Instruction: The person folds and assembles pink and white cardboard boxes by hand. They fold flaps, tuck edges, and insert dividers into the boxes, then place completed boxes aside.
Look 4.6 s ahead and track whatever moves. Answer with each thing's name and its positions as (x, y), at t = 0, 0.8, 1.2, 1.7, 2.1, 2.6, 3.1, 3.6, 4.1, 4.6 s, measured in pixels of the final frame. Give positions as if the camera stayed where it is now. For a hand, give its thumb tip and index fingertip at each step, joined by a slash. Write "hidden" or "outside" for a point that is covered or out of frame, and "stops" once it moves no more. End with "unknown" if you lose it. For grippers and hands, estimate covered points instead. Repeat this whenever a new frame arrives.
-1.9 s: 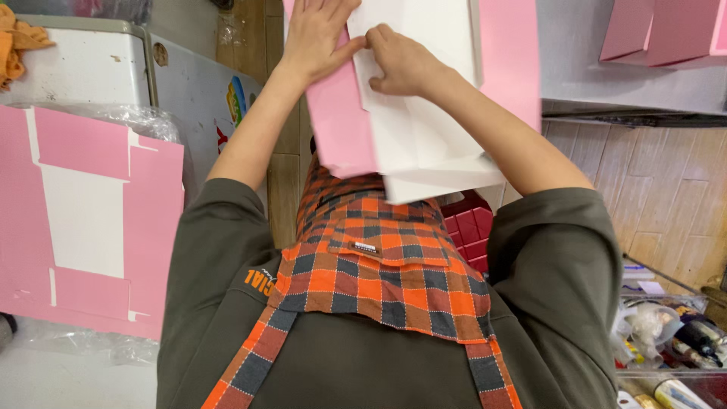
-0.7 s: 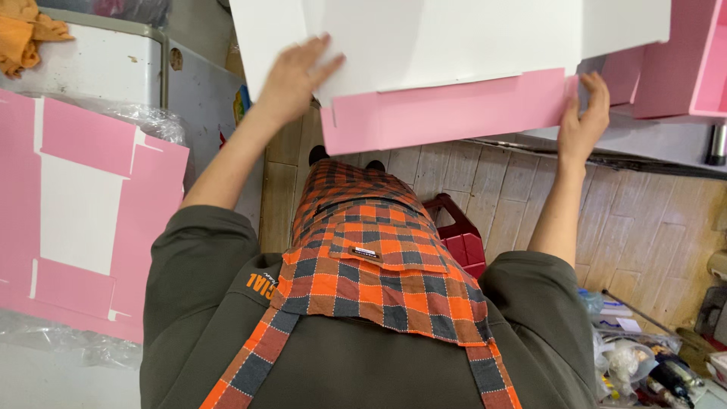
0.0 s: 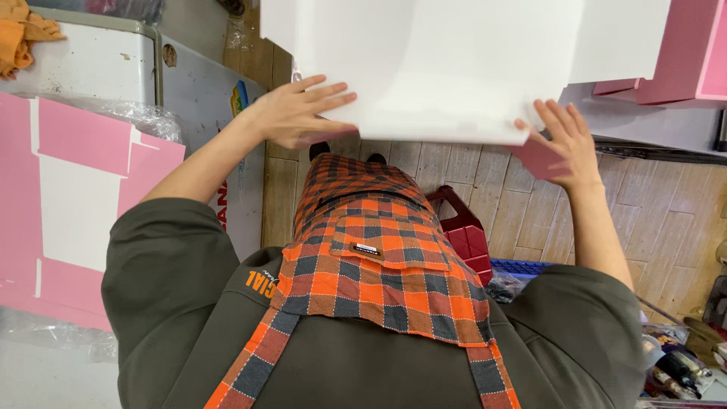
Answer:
pink and white folding cardboard box: (437, 40) (438, 59) (432, 55) (425, 62) (445, 66) (446, 62) (448, 60) (465, 68) (460, 66) (456, 72)
left hand: (322, 140)/(355, 121) (368, 78)/(361, 72) (309, 85)/(274, 73) (295, 82)/(288, 63) (334, 87)/(284, 45) (291, 50)/(322, 28) (317, 102)/(351, 84) (420, 122)/(409, 107) (420, 98)/(431, 90) (421, 112)/(419, 110)
right hand: (528, 144)/(522, 118) (511, 117)/(526, 88) (560, 154)/(603, 123) (403, 121)/(418, 118) (416, 124)/(422, 125) (448, 169)/(437, 137) (477, 162)/(479, 146) (468, 155)/(475, 144) (489, 102)/(496, 120) (455, 125)/(466, 113)

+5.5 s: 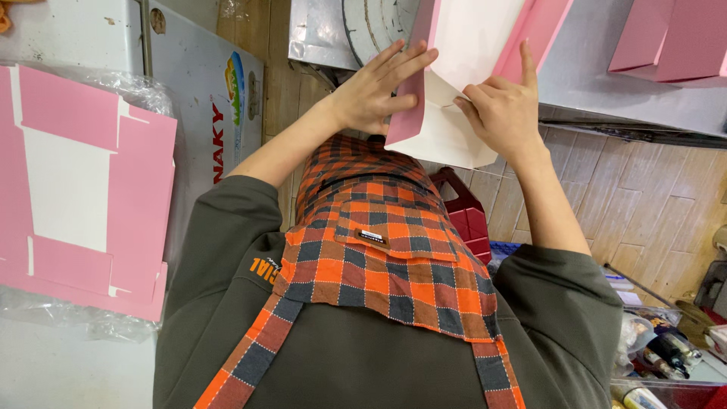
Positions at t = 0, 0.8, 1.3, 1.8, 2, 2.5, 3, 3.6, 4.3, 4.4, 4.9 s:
pink and white folding cardboard box: (479, 43) (484, 52) (489, 56) (494, 67) (494, 60) (494, 55) (478, 45) (457, 51) (453, 57) (453, 61) (468, 68)
left hand: (402, 123)/(398, 104) (420, 138)/(430, 84) (419, 137)/(423, 100) (418, 132)/(417, 93) (410, 120)/(404, 73) (399, 106)/(407, 91) (385, 96)/(399, 67) (377, 159)/(432, 100) (427, 140)/(474, 89) (429, 142)/(475, 88) (398, 107)/(403, 72)
right hand: (461, 99)/(473, 105) (484, 119)/(496, 97) (429, 115)/(419, 104) (584, 102)/(566, 82) (565, 133)/(593, 107) (496, 160)/(536, 111) (489, 153)/(520, 105) (495, 151)/(499, 128) (553, 116)/(577, 105) (549, 103)/(589, 94) (579, 97)/(542, 93)

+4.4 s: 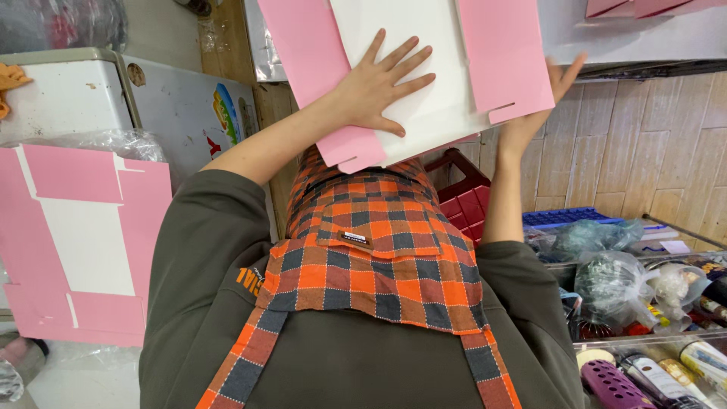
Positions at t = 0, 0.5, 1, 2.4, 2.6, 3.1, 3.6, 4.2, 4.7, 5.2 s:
pink and white folding cardboard box: (407, 51) (427, 53) (406, 49) (389, 9) (395, 5) (388, 3) (396, 6) outside (410, 5) (440, 29)
left hand: (399, 137)/(434, 74) (360, 108)/(359, 72) (352, 110)/(345, 87) (317, 37)/outside (388, 49)/outside (350, 67)/(337, 8) (382, 29)/outside (358, 45)/(351, 45) (332, 115)/(336, 113) (298, 6)/outside
right hand: (516, 73)/(557, 56) (552, 60)/(515, 62) (489, 61)/(471, 43) (462, 58)/outside (411, 45)/outside (412, 61)/outside (408, 35)/outside (412, 88)/(411, 47) (580, 16)/outside (471, 145)/(499, 142)

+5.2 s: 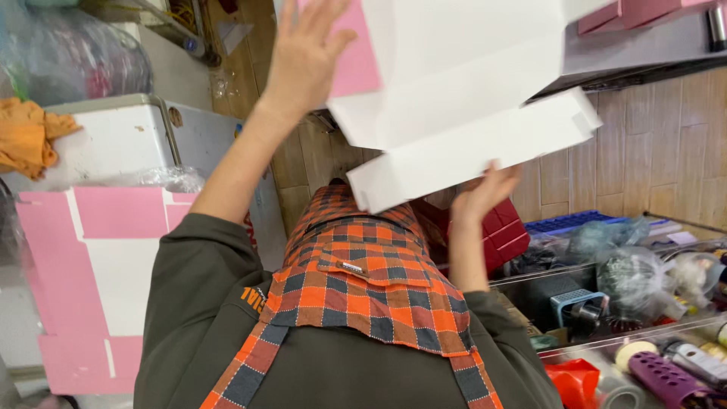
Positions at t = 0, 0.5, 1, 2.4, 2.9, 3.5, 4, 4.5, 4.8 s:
pink and white folding cardboard box: (454, 62) (414, 76) (408, 81) (426, 7) (432, 18) (443, 20) (443, 21) (447, 30) (444, 36)
left hand: (332, 56)/(350, 44) (411, 165)/(409, 119) (403, 184)/(411, 113) (433, 64)/(421, 10) (455, 73)/(443, 7) (447, 51)/(441, 3) (450, 49)/(449, 36) (460, 62)/(454, 60) (455, 79)/(448, 80)
right hand: (490, 161)/(515, 156) (417, 189)/(403, 175) (517, 86)/(490, 59) (454, 70)/(465, 10) (453, 69)/(460, 22) (462, 34)/(465, 5) (466, 38)/(468, 31) (470, 62)/(477, 48) (469, 78)/(469, 70)

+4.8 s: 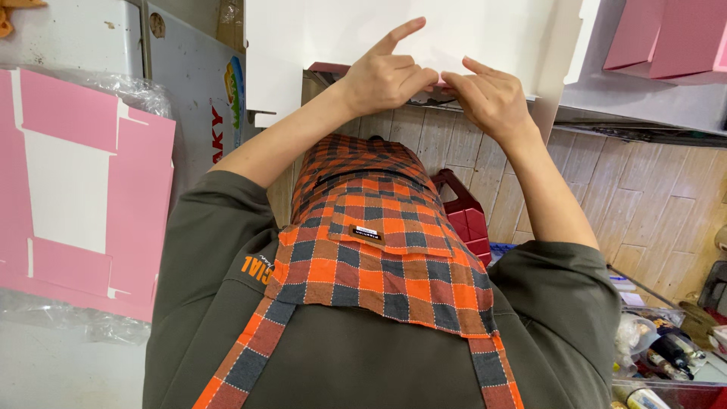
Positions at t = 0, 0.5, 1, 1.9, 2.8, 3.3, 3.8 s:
pink and white folding cardboard box: (429, 23) (429, 33) (423, 27) (419, 11) (447, 12) (450, 23) (424, 31)
left hand: (430, 78)/(422, 77) (420, 87)/(419, 89) (407, 92)/(407, 86) outside (359, 10)/outside (399, 20)/outside (348, 64)/(369, 54)
right hand: (445, 82)/(447, 73) (443, 92)/(443, 90) (435, 93)/(440, 87) (425, 98)/(437, 63) (434, 114)/(437, 78) (519, 57)/(551, 24) (481, 78)/(470, 52)

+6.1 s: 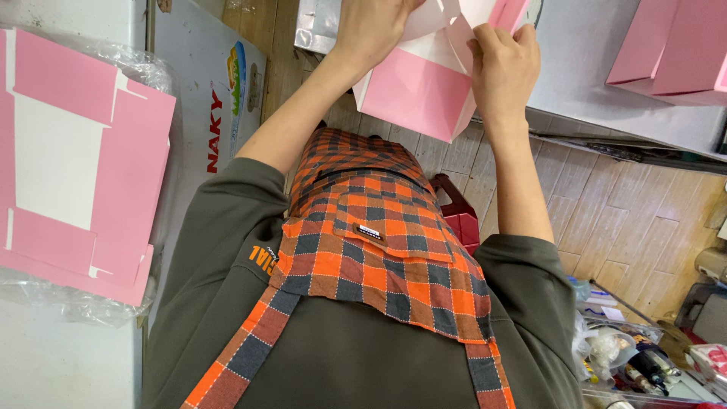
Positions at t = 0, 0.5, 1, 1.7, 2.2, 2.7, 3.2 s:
pink and white folding cardboard box: (437, 40) (442, 40) (453, 31) (461, 35) (456, 40) (454, 43) (443, 41)
right hand: (475, 44)/(478, 44) (471, 43)/(475, 45) (467, 47)/(476, 39) (478, 31)/(483, 39) (470, 38)/(475, 41) (490, 150)/(480, 138) (455, 128)/(504, 90)

